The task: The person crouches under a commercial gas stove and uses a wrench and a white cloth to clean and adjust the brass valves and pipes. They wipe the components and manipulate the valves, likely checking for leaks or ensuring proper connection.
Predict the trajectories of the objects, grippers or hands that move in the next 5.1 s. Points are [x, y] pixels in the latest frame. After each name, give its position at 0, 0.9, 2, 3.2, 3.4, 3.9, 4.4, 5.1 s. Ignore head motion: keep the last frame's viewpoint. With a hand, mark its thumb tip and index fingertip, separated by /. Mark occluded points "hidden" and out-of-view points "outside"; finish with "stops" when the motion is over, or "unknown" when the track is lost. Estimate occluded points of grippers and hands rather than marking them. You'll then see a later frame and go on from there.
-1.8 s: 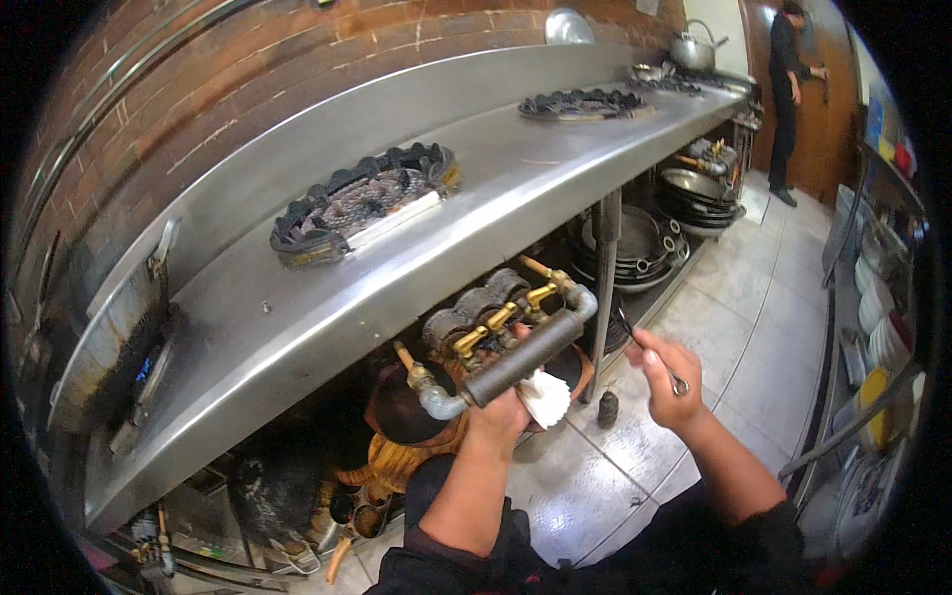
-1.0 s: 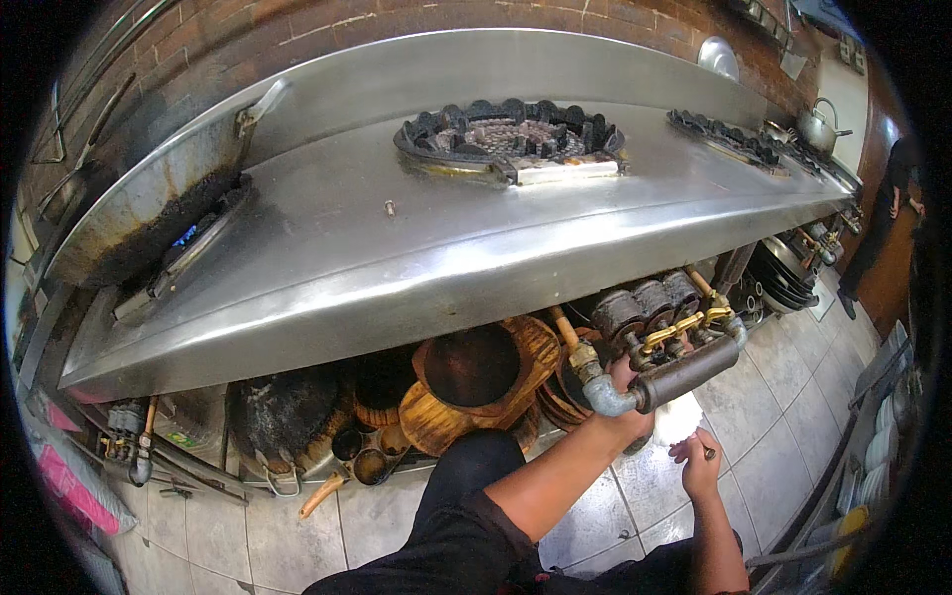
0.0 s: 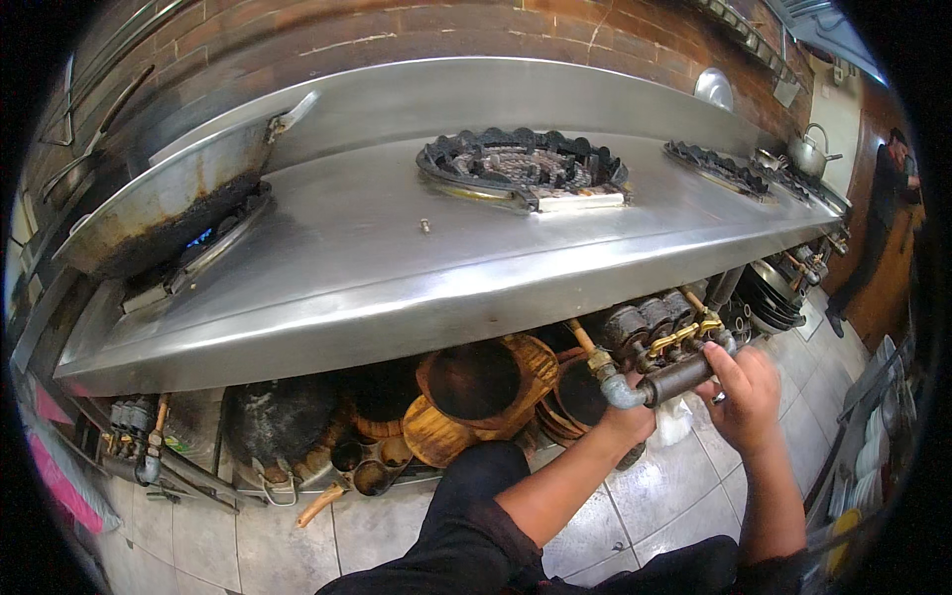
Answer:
metal wrench: [720, 396] [739, 397] [707, 457] [708, 456] [710, 452] [709, 454] [709, 458] [708, 464]
white paper cloth: [672, 422] [627, 426] hidden hidden hidden hidden hidden hidden
left hand: [653, 352]/[673, 345] [641, 371]/[646, 371] [116, 436]/[111, 449] [112, 433]/[116, 447] stops
right hand: [696, 389]/[711, 345] [702, 394]/[722, 351] [707, 418]/[707, 432] [700, 422]/[702, 433] [704, 420]/[706, 432] [702, 422]/[704, 435] [700, 426]/[703, 438] [700, 428]/[705, 443]

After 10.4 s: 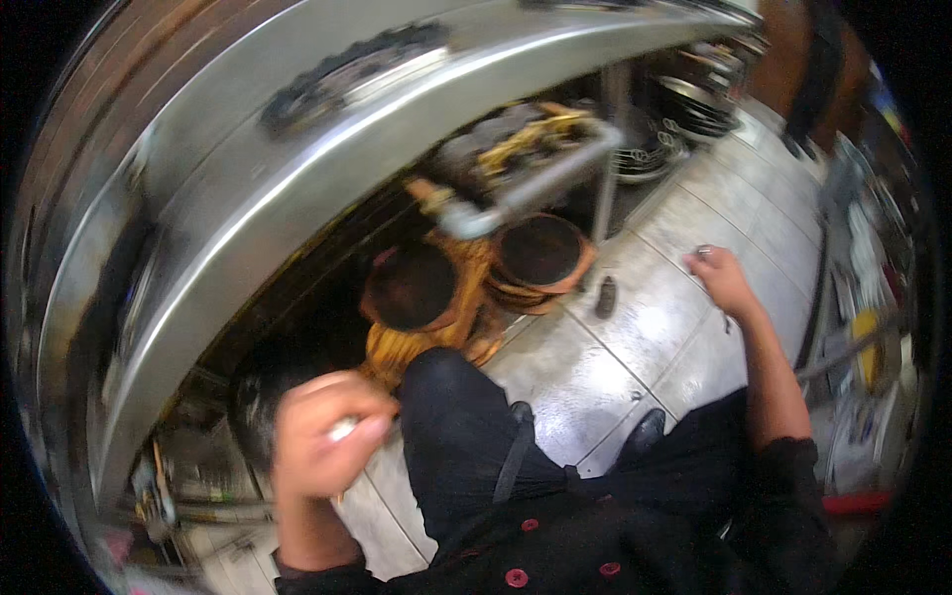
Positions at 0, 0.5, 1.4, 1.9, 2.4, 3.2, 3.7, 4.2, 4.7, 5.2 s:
metal wrench: [716, 287] [684, 279] [661, 280] [672, 231] [616, 151] [605, 140] [625, 163] [578, 250] [656, 138] [623, 131]
white paper cloth: [342, 431] [548, 231] [572, 231] [586, 230] [519, 260] [496, 294] [480, 306] [483, 241] [555, 230] [514, 233]
left hand: [379, 429]/[373, 416] [475, 188]/[516, 166] [512, 214]/[544, 154] [551, 207]/[560, 175] [492, 191]/[512, 195] [470, 222]/[490, 226] [461, 233]/[476, 234] [476, 185]/[485, 166] [535, 169]/[540, 165] [501, 176]/[504, 172]
right hand: [693, 258]/[701, 268] [671, 283]/[682, 292] [653, 286]/[663, 295] [657, 220]/[662, 249] [638, 126]/[608, 147] [627, 123]/[595, 134] [624, 153]/[596, 176] [575, 218]/[562, 211] [652, 148]/[636, 171] [627, 156]/[604, 179]

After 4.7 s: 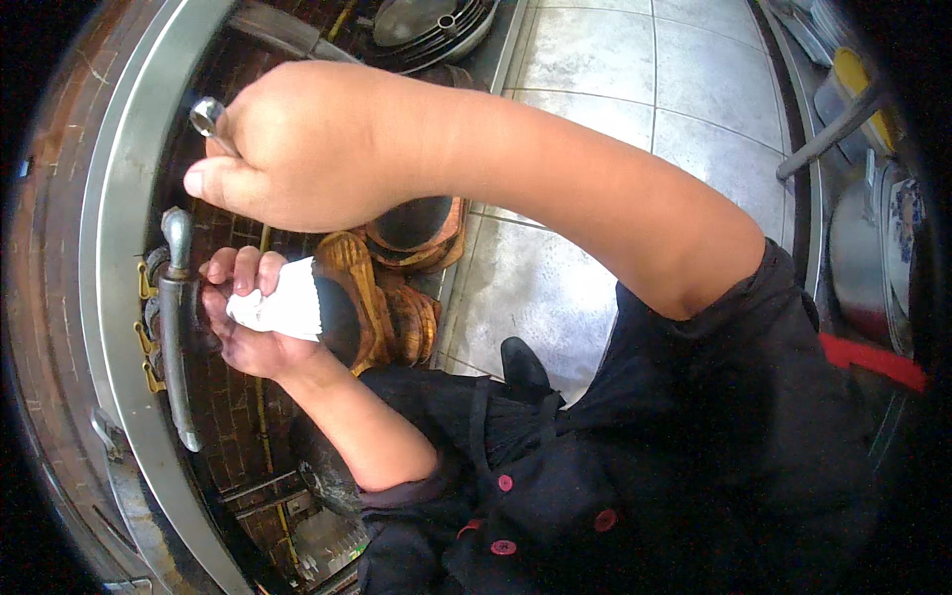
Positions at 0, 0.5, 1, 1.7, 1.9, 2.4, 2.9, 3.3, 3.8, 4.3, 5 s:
metal wrench: [223, 140] [179, 211] [170, 242] [198, 243] [206, 247] [204, 195] [208, 199] [210, 200] [209, 202] [216, 200] [229, 204]
white paper cloth: [283, 305] [272, 323] [281, 329] [291, 315] [289, 313] [280, 309] [276, 314] [281, 312] [282, 316] [289, 308] [290, 302]
left hand: [204, 300]/[210, 279] [215, 300]/[218, 287] [220, 296]/[209, 268] [224, 311]/[226, 261] [217, 304]/[226, 248] [216, 299]/[216, 282] [212, 299]/[213, 276] [215, 297]/[217, 277] [217, 302]/[217, 274] [214, 300]/[221, 274] [217, 306]/[234, 273]
right hand: [206, 188]/[264, 183] [187, 257]/[234, 254] [166, 281]/[219, 273] [172, 281]/[237, 274] [180, 281]/[238, 271] [172, 229]/[217, 267] [174, 229]/[219, 262] [175, 226]/[223, 262] [174, 227]/[220, 265] [177, 228]/[221, 264] [190, 221]/[240, 267]

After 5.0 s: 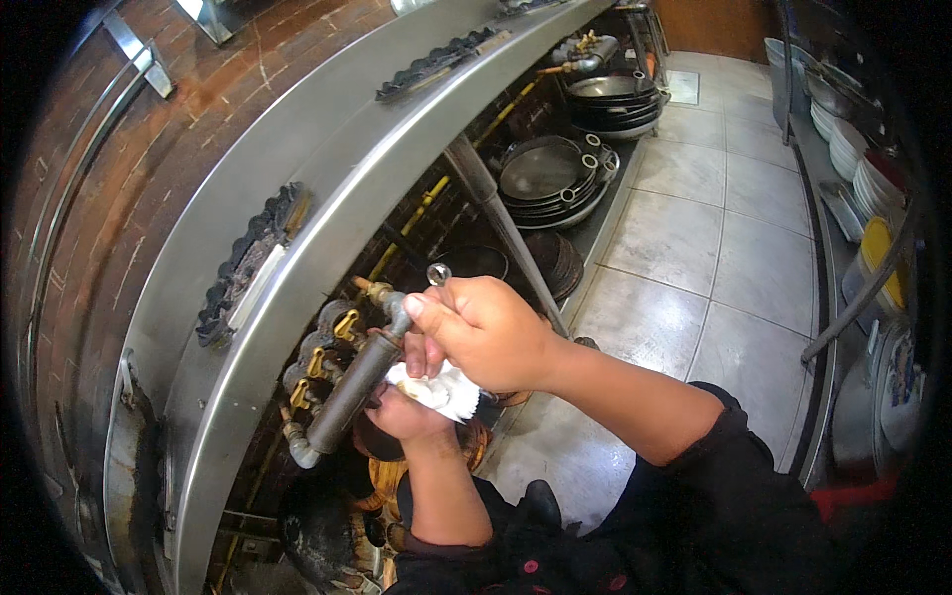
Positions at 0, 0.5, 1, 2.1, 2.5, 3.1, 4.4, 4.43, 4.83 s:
left hand: [371, 365]/[398, 349] [358, 368]/[390, 330] [351, 370]/[382, 324] [350, 372]/[381, 329] [359, 362]/[384, 337] [371, 358]/[387, 358] stops

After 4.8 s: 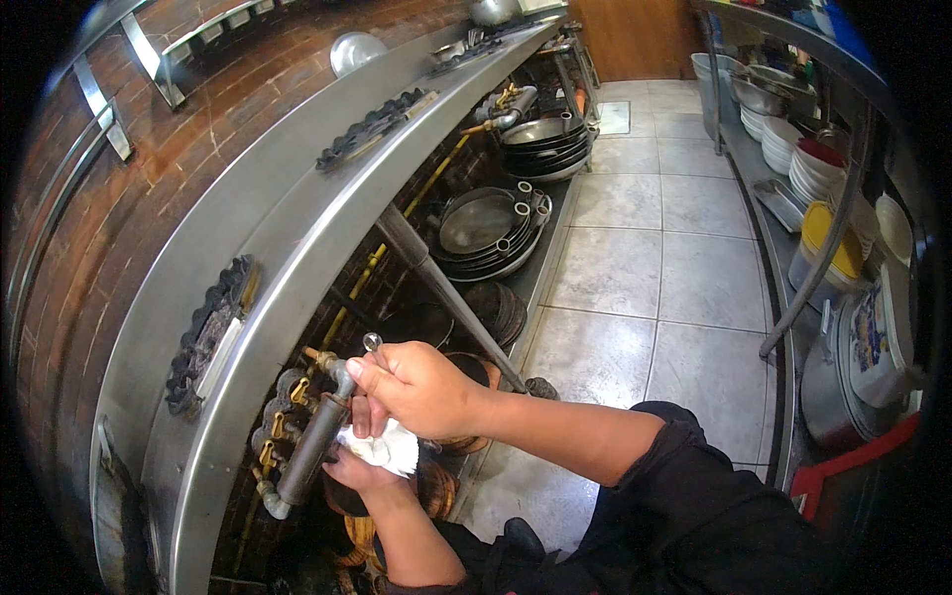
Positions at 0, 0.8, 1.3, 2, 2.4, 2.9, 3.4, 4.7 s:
metal wrench: [384, 364] [368, 354] [362, 363] [352, 352] [350, 352] [358, 353] [381, 344] [401, 385]
white paper cloth: [384, 448] [380, 453] [367, 451] [355, 438] [359, 439] [358, 440] [381, 441] [392, 441]
left hand: [324, 424]/[343, 421] [324, 423]/[335, 417] [313, 416]/[325, 411] [293, 432]/[312, 407] [299, 421]/[313, 395] [302, 419]/[318, 397] [330, 427]/[340, 389] [320, 430]/[351, 412]
right hand: [352, 364]/[375, 408] [346, 365]/[358, 401] [340, 361]/[355, 399] [342, 354]/[356, 397] [342, 359]/[355, 396] [349, 355]/[364, 400] [353, 361]/[363, 402] [358, 352]/[385, 401]

